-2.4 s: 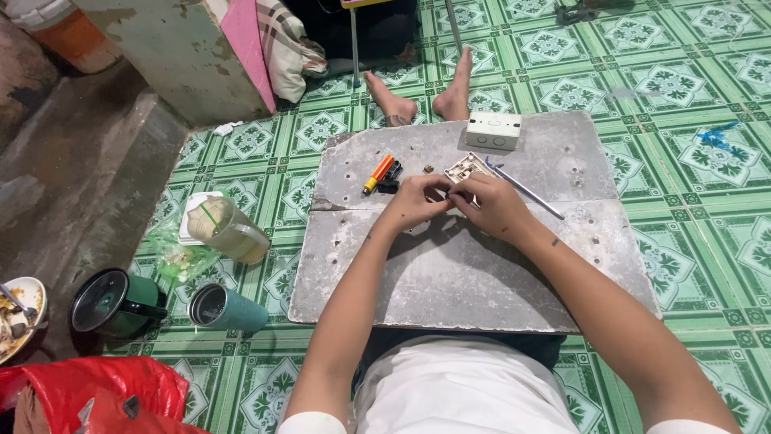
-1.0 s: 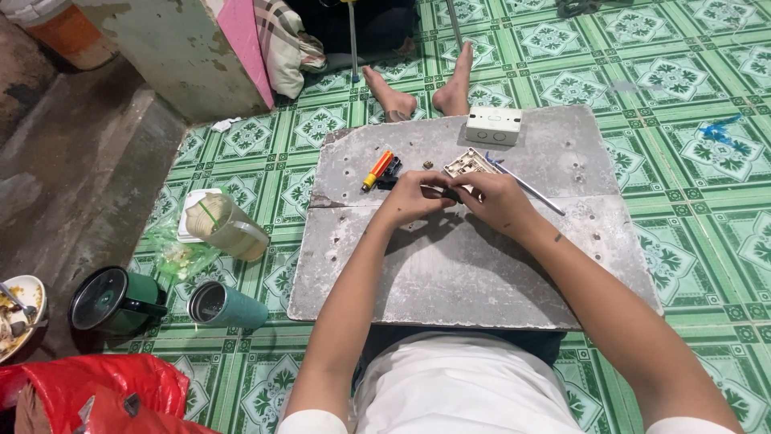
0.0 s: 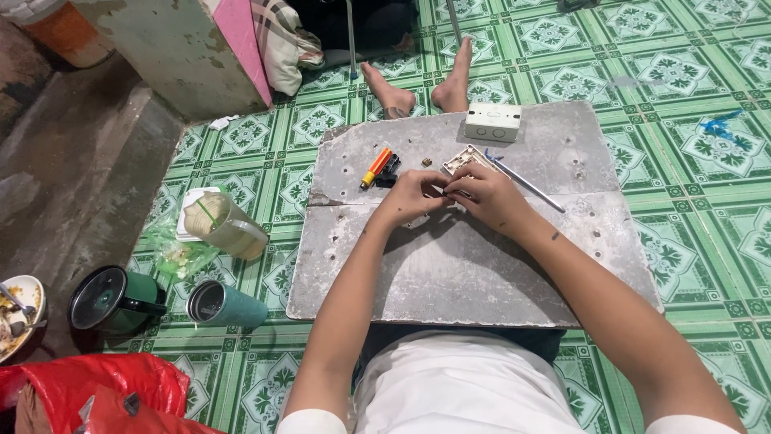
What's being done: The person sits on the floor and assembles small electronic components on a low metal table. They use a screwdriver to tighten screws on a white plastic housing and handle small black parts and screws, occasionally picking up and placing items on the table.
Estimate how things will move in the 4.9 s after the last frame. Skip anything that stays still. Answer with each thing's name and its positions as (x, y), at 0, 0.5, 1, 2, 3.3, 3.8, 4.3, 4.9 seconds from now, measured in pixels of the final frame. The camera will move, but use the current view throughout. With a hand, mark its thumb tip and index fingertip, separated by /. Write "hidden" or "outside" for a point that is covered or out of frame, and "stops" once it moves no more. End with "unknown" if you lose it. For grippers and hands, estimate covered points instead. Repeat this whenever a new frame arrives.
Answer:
thin metal screwdriver tool: (528, 186) (528, 186) (528, 186) (511, 170) (497, 168) (485, 162) (495, 142) (472, 177)
right hand: (453, 197)/(449, 191) (451, 194)/(447, 187) (479, 171)/(476, 164) (519, 175)/(513, 162) (503, 164)/(488, 140) (478, 162)/(470, 183) (487, 154)/(478, 177) (465, 179)/(459, 181)

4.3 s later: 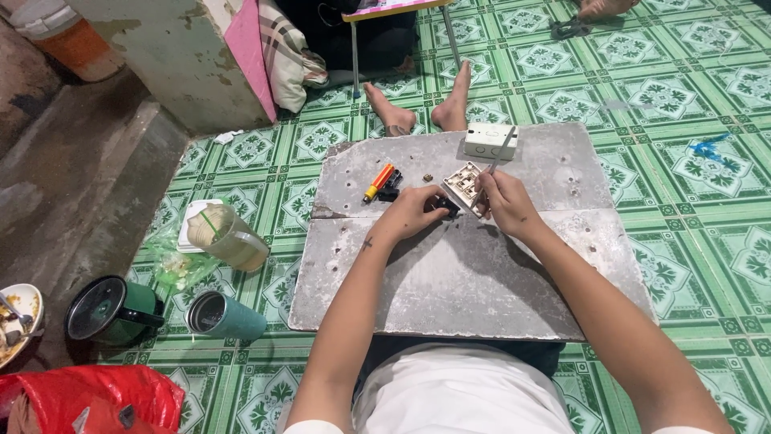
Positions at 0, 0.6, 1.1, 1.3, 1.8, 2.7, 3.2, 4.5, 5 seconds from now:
thin metal screwdriver tool: (496, 159) (477, 189) (475, 194) (474, 194) (475, 195) (471, 195) (472, 191) stops
right hand: (484, 171)/(475, 193) (463, 194)/(457, 196) (460, 198)/(454, 197) stops

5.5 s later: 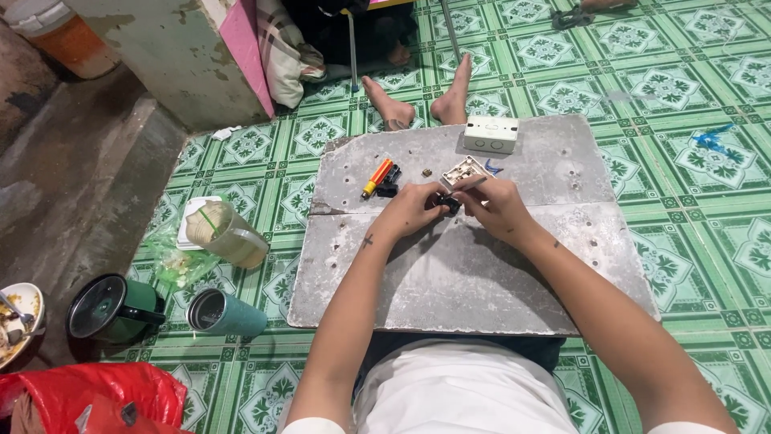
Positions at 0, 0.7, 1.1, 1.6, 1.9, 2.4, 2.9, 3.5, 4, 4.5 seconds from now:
thin metal screwdriver tool: (465, 186) (470, 183) (471, 182) (472, 177) (465, 198) (458, 216) (457, 218) (457, 222) stops
right hand: (460, 194)/(455, 185) (461, 190)/(462, 186) (459, 187)/(463, 190) (463, 182)/(471, 193) (459, 198)/(463, 199) (464, 223)/(461, 218) (465, 224)/(460, 220) stops

